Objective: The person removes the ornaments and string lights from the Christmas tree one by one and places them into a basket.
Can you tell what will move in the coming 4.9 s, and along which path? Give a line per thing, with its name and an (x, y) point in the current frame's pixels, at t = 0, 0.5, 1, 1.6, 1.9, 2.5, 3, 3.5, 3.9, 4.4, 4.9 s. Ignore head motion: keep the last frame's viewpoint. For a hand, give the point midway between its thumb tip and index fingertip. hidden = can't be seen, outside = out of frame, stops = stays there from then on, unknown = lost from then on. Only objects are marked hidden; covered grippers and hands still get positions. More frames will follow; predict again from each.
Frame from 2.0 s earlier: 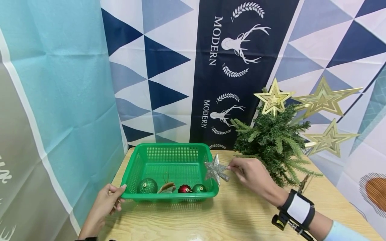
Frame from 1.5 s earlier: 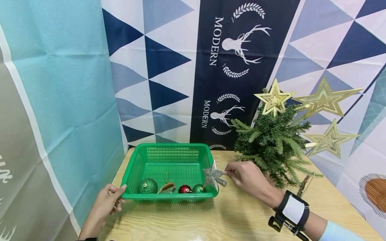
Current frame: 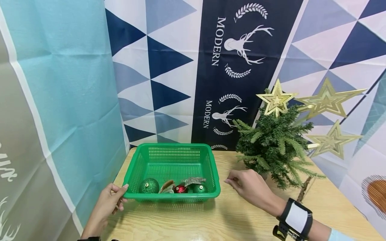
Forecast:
gold star topper: (334, 140) (334, 140) (334, 140) (333, 141) (332, 143) (339, 144) (355, 137) (345, 133) (333, 132) (312, 133) (295, 136)
right hand: (233, 183) (281, 170) (361, 154) (344, 163) (343, 158) (360, 162) (382, 155) (372, 152) (362, 152) (343, 152) (327, 152)

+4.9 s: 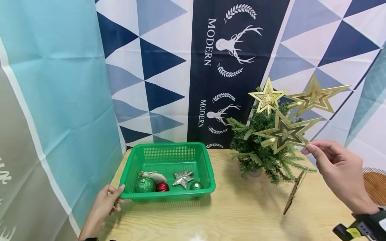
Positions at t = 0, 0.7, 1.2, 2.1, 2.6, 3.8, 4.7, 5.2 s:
gold star topper: (285, 133) (266, 138) (252, 142) (243, 143) (237, 142) (217, 155) (200, 172) (195, 177)
right hand: (315, 147) (296, 150) (283, 151) (273, 150) (266, 150) (244, 161) (226, 175) (217, 180)

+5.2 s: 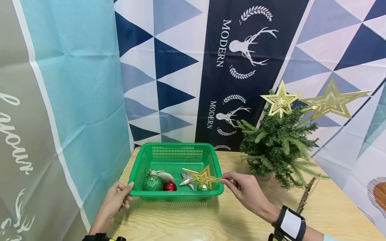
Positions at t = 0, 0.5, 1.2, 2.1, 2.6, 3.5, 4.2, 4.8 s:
gold star topper: (203, 177) (196, 190) (186, 185) stops
wooden Merry Christmas sign: (306, 195) (306, 195) (306, 195) (312, 192) (334, 189) (327, 197) (351, 205) (359, 215)

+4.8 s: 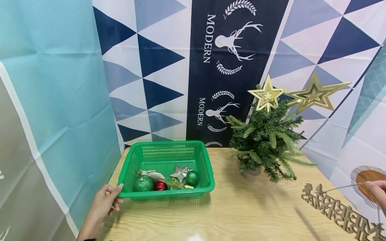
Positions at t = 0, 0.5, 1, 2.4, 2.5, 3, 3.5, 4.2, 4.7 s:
wooden Merry Christmas sign: (330, 207) (327, 218) (318, 222) (281, 214) (279, 213) (271, 206) (249, 195) (241, 187) (229, 182)

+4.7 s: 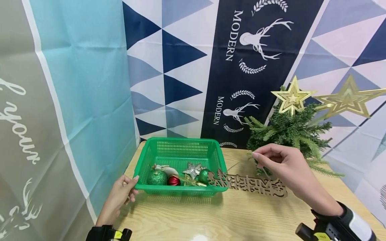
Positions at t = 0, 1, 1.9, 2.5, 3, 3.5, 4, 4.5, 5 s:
wooden Merry Christmas sign: (247, 184) (219, 178) (201, 179) (188, 181) stops
large gold star topper: (350, 98) (350, 98) (350, 98) (350, 98) (350, 98) (350, 98) (348, 97) (353, 96) (360, 94)
right hand: (260, 156) (234, 156) (213, 160) (202, 172) (247, 163) (382, 118) (376, 117) unknown

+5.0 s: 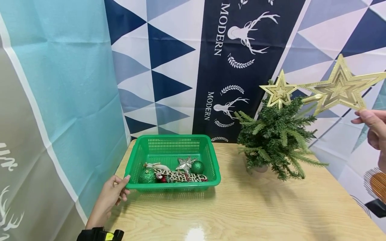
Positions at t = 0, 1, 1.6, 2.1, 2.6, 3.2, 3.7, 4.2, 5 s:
large gold star topper: (340, 87) (282, 111) (266, 120) (253, 128) (248, 133) (238, 138) (233, 141) (223, 143) (214, 147)
right hand: (363, 113) (312, 130) (296, 137) (286, 144) (280, 147) (270, 151) (264, 153) (254, 155) (244, 158)

